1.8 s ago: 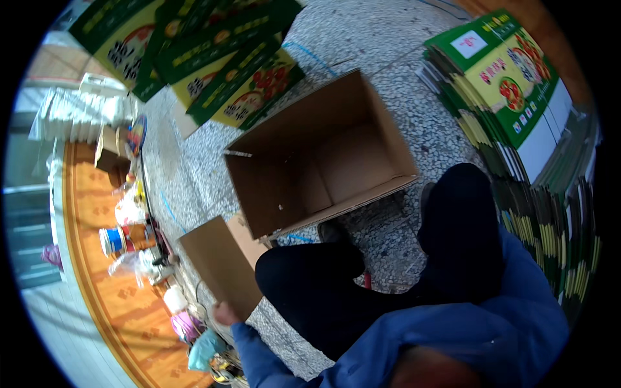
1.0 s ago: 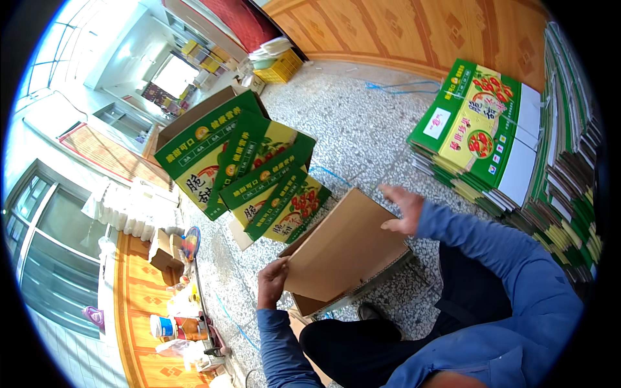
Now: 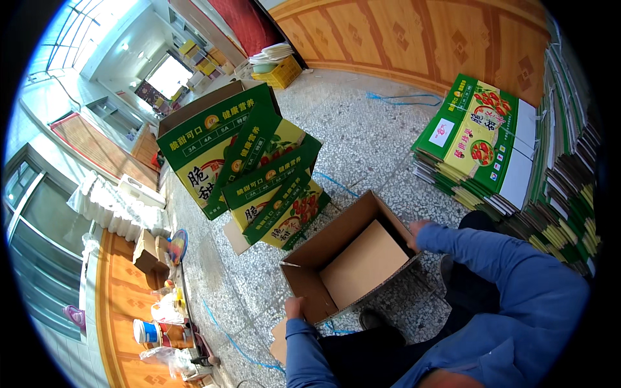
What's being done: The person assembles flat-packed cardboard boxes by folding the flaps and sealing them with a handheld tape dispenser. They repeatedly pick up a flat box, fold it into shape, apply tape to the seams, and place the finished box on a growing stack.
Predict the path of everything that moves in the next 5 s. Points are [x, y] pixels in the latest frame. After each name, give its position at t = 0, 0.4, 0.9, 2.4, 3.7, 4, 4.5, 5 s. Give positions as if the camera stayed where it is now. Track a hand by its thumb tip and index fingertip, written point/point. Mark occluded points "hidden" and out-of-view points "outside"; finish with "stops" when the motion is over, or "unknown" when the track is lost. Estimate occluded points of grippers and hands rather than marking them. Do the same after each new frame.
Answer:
brown cardboard sheet: [363, 264] [362, 250] hidden hidden hidden hidden hidden hidden
green printed fruit box: [349, 257] [349, 241] [287, 17] [221, 67] [231, 75] [215, 91] [212, 88] hidden
left hand: [306, 298]/[298, 301] [294, 281]/[290, 284] [173, 83]/[171, 83] [161, 94]/[158, 102] [173, 73]/[158, 89] [160, 118]/[153, 130] [154, 145]/[146, 154] [266, 243]/[270, 251]
right hand: [408, 240]/[412, 228] [416, 204]/[417, 202] outside [205, 14]/[221, 5] [264, 30]/[268, 20] [240, 57]/[249, 46] [269, 88]/[275, 76] [316, 191]/[321, 172]

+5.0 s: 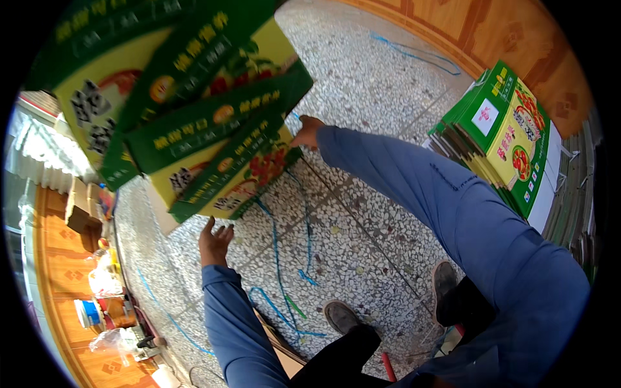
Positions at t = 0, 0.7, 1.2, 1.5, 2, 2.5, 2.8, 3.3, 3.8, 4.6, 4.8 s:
stack of nested green boxes: [189, 112] [201, 137] [181, 117] [177, 108] [204, 47] stops
green fruit box with white flaps: [519, 141] [519, 141] [519, 141] [519, 141] [519, 141] [519, 141] [519, 141] [519, 141] [501, 142] stops
left hand: [207, 218]/[212, 224] [230, 185]/[221, 184] [250, 200]/[236, 198] [250, 201]/[236, 200] [242, 203]/[232, 199] [304, 221]/[304, 228] [348, 239]/[344, 237] [433, 114]/[418, 116] [449, 116]/[432, 113] [435, 131]/[429, 135] [431, 141]/[426, 144]
right hand: [291, 145]/[301, 116] [247, 139]/[259, 126] [216, 115]/[235, 102] [218, 123]/[225, 114] [408, 157]/[406, 144] [523, 202]/[530, 204] [505, 204]/[515, 195] [511, 190]/[520, 182] [513, 193]/[522, 184] [505, 207]/[516, 194] [505, 214]/[516, 199]

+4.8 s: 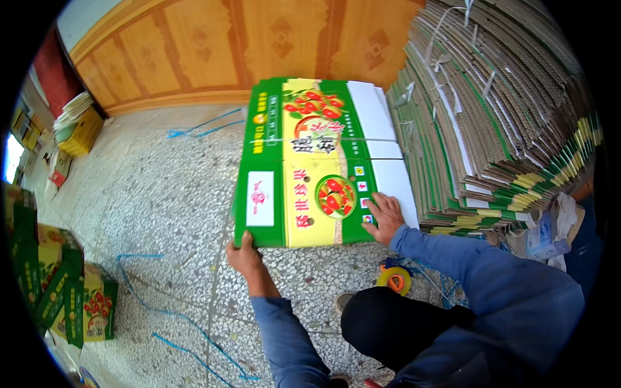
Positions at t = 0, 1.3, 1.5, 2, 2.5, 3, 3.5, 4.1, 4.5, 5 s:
green fruit box with white flaps: [320, 163] [301, 176] [301, 176] [301, 176] [301, 176] [272, 201] [301, 188] [295, 213] [277, 337] outside
bundle of flat green boxes: [320, 173] [288, 193] stops
left hand: [245, 234]/[243, 239] [264, 336]/[271, 337] [264, 336]/[271, 338] [263, 338]/[271, 339] [265, 337]/[272, 339] [270, 338]/[273, 340] [240, 315]/[255, 306] [207, 329]/[222, 327] outside/[263, 383] outside/[240, 385]
right hand: [367, 226]/[370, 203] [223, 158]/[227, 151] [225, 151]/[229, 148] [227, 162]/[226, 158] [216, 148]/[216, 147] [172, 105]/[170, 100] [386, 161]/[394, 153] [376, 203]/[362, 206] [325, 348]/[318, 338] outside/[276, 383]

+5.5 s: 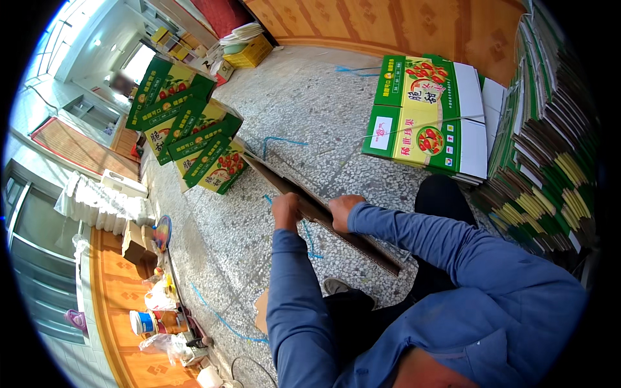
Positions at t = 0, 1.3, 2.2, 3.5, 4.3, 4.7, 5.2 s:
green fruit box with white flaps: [318, 211] [307, 214] [317, 216] [329, 218] [330, 220] [332, 219] [333, 215]
blue and orange tape dispenser: hidden hidden hidden hidden [459, 240] [458, 236] [348, 167]
left hand: [295, 197]/[295, 203] [339, 229]/[334, 229] [311, 194]/[307, 190] [297, 182]/[279, 180] [285, 184]/[271, 180] [291, 185]/[278, 182] [298, 182]/[280, 179]
right hand: [338, 219]/[341, 213] [338, 167]/[340, 164] [317, 194]/[317, 179] [324, 205]/[322, 184] [465, 246]/[474, 235] [462, 239]/[472, 231] [363, 161]/[355, 142]

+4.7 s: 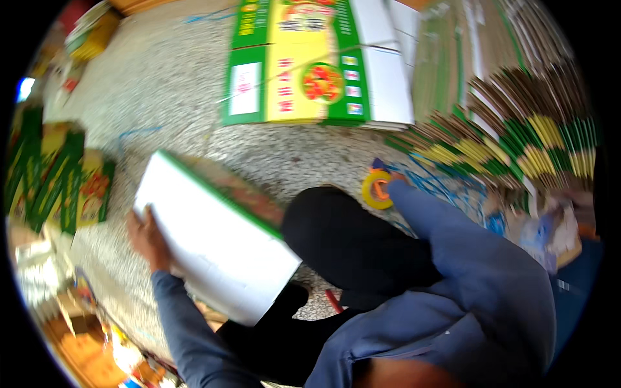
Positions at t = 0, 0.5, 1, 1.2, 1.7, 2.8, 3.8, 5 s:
green fruit box with white flaps: [215, 233] [214, 232] [207, 247] stops
blue and orange tape dispenser: [379, 185] [204, 170] [162, 234] [163, 235] [163, 219] stops
left hand: [149, 206]/[134, 207] [153, 202]/[134, 204] [138, 220]/[146, 212] [131, 252]/[152, 248] [134, 249]/[146, 247] [148, 241]/[155, 241] [162, 245]/[168, 240] [154, 245]/[160, 247]
right hand: [384, 186]/[393, 175] [224, 152]/[200, 129] [184, 232]/[142, 215] [184, 242]/[141, 215] [176, 209]/[137, 199] [175, 207]/[135, 198] [176, 210]/[135, 205] [178, 212]/[139, 204]

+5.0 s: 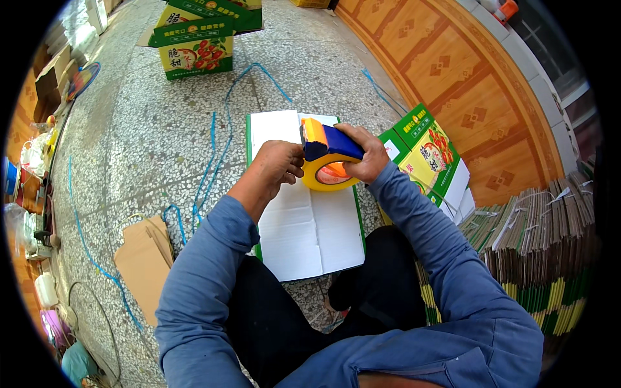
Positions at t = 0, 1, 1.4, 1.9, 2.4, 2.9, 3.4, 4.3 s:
blue and orange tape dispenser: [330, 154] [324, 157] [317, 157] [307, 167] [303, 168] [298, 168] [303, 168] [400, 176]
left hand: [303, 152]/[302, 158] [293, 151]/[283, 151] [241, 155]/[234, 159] [212, 188]/[207, 191] [238, 200]/[236, 207] [234, 155]/[233, 161] [304, 134]/[292, 116] [295, 134]/[283, 113]
right hand: [347, 163]/[338, 127] [338, 168]/[330, 130] [345, 170]/[321, 131] [333, 170]/[306, 150] [332, 169]/[305, 153] [328, 172]/[299, 155] [335, 176]/[301, 158] [419, 182]/[402, 172]

